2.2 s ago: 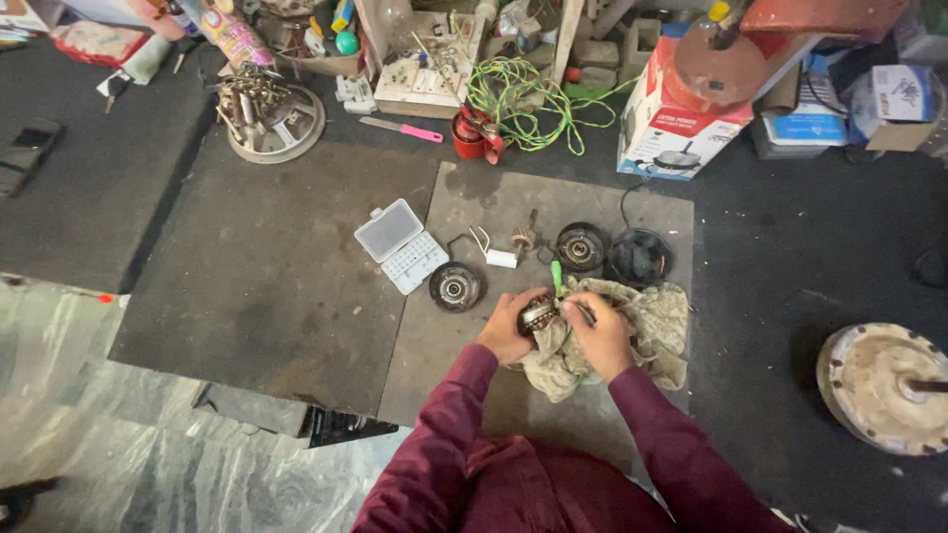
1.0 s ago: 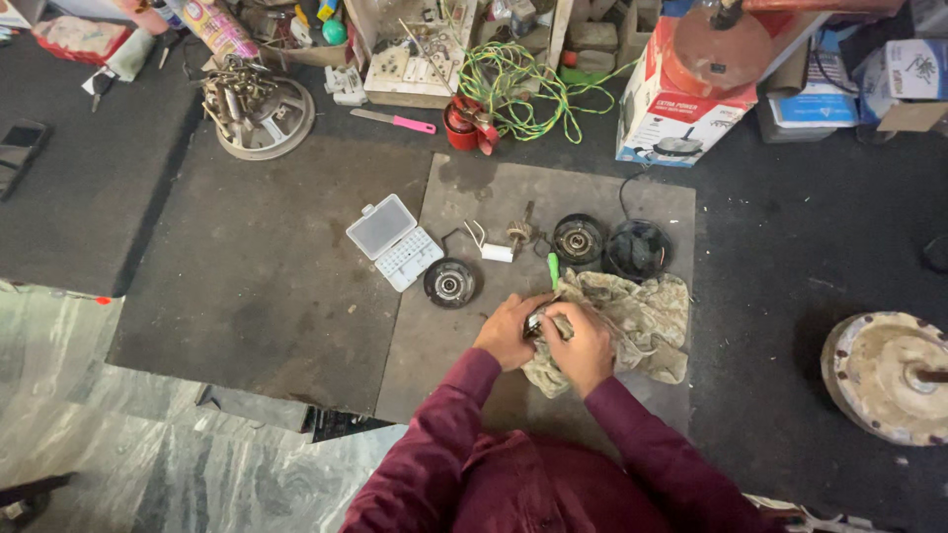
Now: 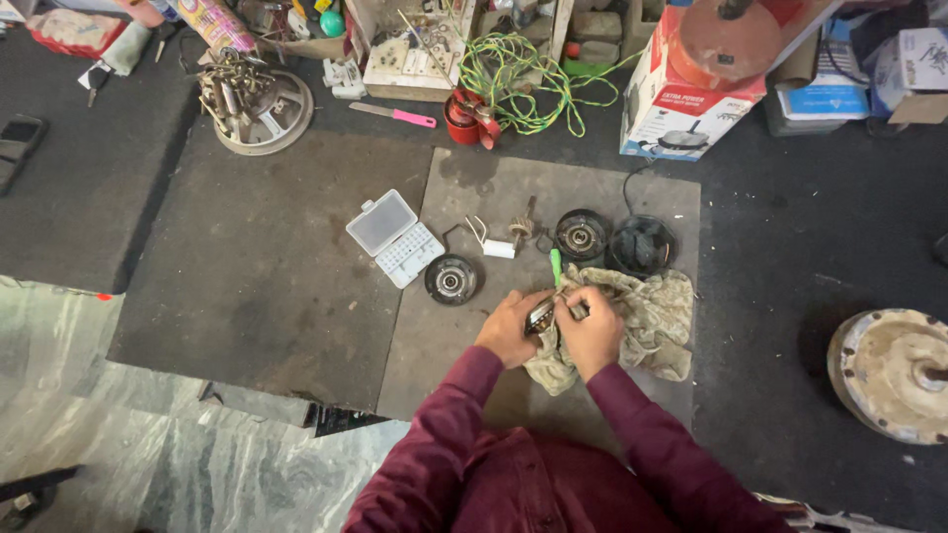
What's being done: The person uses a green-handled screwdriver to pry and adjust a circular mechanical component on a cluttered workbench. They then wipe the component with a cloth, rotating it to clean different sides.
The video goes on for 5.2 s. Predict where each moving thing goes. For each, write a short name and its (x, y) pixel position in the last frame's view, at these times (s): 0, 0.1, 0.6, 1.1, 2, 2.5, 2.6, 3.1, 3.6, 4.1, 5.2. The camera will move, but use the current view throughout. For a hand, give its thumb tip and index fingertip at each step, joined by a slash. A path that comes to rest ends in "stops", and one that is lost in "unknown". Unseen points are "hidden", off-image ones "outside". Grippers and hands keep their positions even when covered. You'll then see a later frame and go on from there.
left hand: (534, 340)/(551, 290) (532, 341)/(548, 290) (538, 344)/(550, 293) (536, 339)/(548, 289) (541, 340)/(549, 292) (543, 339)/(543, 291) (543, 340)/(541, 294) (544, 343)/(544, 283) (550, 365)/(552, 322) (544, 347)/(524, 287) (542, 351)/(525, 293)
right hand: (559, 300)/(573, 303) (553, 302)/(569, 306) (563, 298)/(580, 304) (561, 293)/(570, 281) (576, 290)/(580, 280) (571, 294)/(555, 277) (570, 294)/(556, 276) (586, 303)/(574, 283) (583, 295)/(579, 281) (581, 295)/(583, 276) (550, 302)/(564, 293)

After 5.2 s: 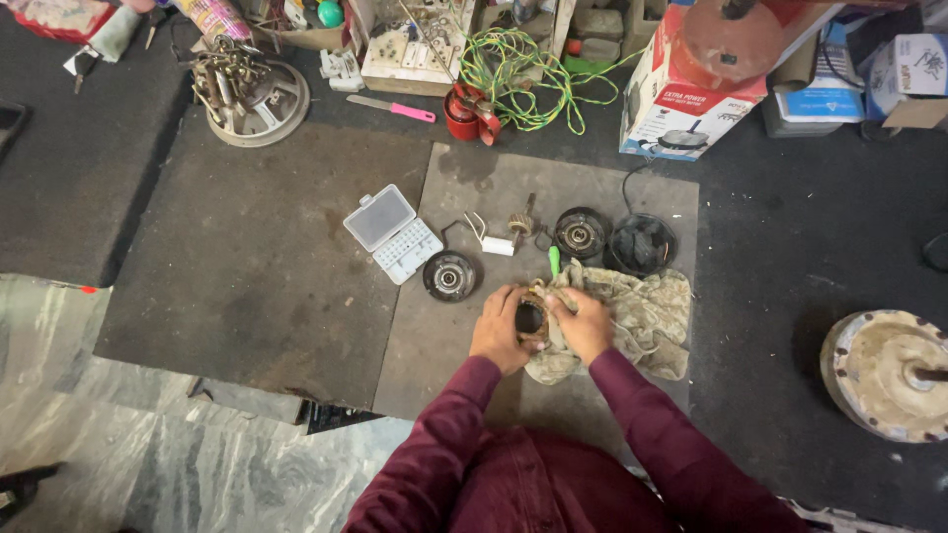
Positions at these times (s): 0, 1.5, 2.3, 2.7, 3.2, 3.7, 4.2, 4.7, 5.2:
small dark metal scraping tool: (564, 301) (539, 288) (570, 319) (572, 323) (575, 319) (562, 305) (566, 321) (558, 312) (563, 334)
right hand: (549, 298)/(562, 289) (528, 281)/(535, 275) (557, 317)/(568, 321) (560, 317)/(573, 318) (564, 321)/(568, 303) (548, 302)/(558, 296) (556, 320)/(560, 308) (564, 321)/(553, 303) (569, 340)/(559, 322)

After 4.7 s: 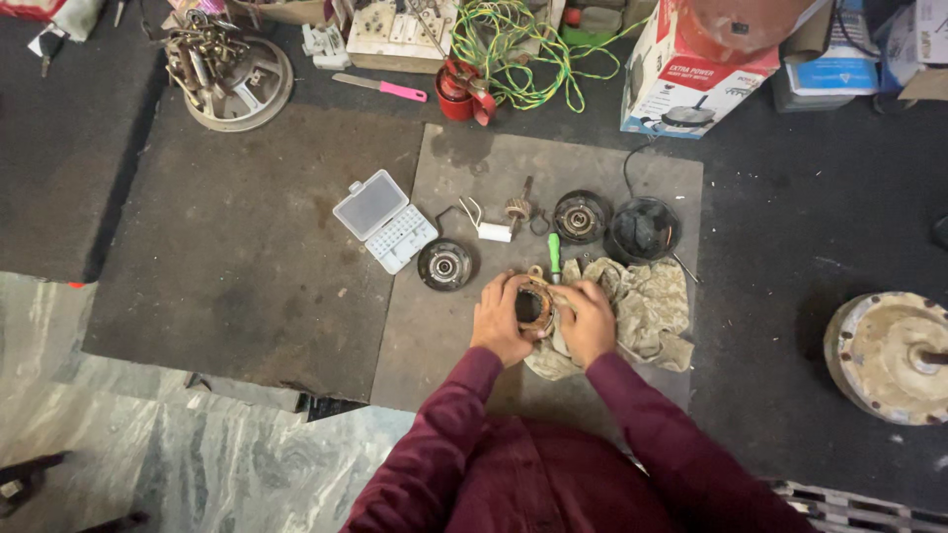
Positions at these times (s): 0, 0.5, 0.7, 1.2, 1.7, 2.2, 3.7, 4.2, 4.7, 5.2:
small dark metal scraping tool: (558, 298) (563, 320) (562, 321) hidden hidden hidden hidden hidden hidden hidden
right hand: (564, 307)/(553, 288) (569, 326)/(559, 308) (571, 330)/(560, 311) (557, 294)/(549, 280) (572, 320)/(560, 303) (571, 311)/(561, 296) (569, 286)/(568, 273) (574, 313)/(574, 302) (564, 278)/(563, 265) (567, 299)/(573, 289)

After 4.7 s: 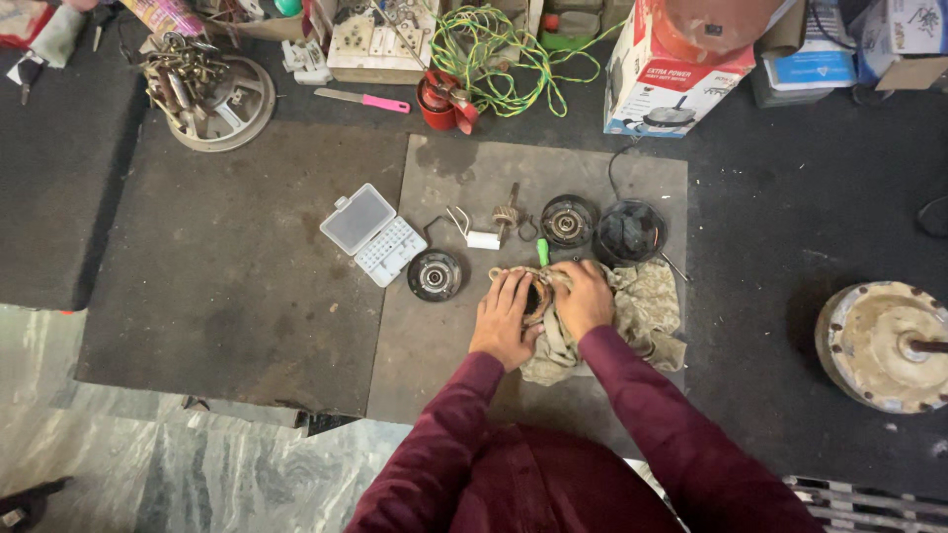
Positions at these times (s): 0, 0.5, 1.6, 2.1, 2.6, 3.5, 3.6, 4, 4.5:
small dark metal scraping tool: hidden hidden hidden hidden hidden (549, 338) (545, 338) (519, 330) (555, 329)
left hand: (538, 332)/(526, 274) (537, 326)/(526, 275) (539, 326)/(528, 274) (532, 325)/(524, 271) (516, 324)/(517, 268) (516, 338)/(518, 273) (512, 338)/(516, 271) stops
right hand: (555, 281)/(554, 268) (559, 302)/(565, 292) (555, 281)/(551, 266) (574, 319)/(576, 303) (561, 319)/(556, 305) (541, 337)/(542, 321) (537, 339)/(538, 323) (522, 353)/(511, 328) (556, 343)/(537, 323)

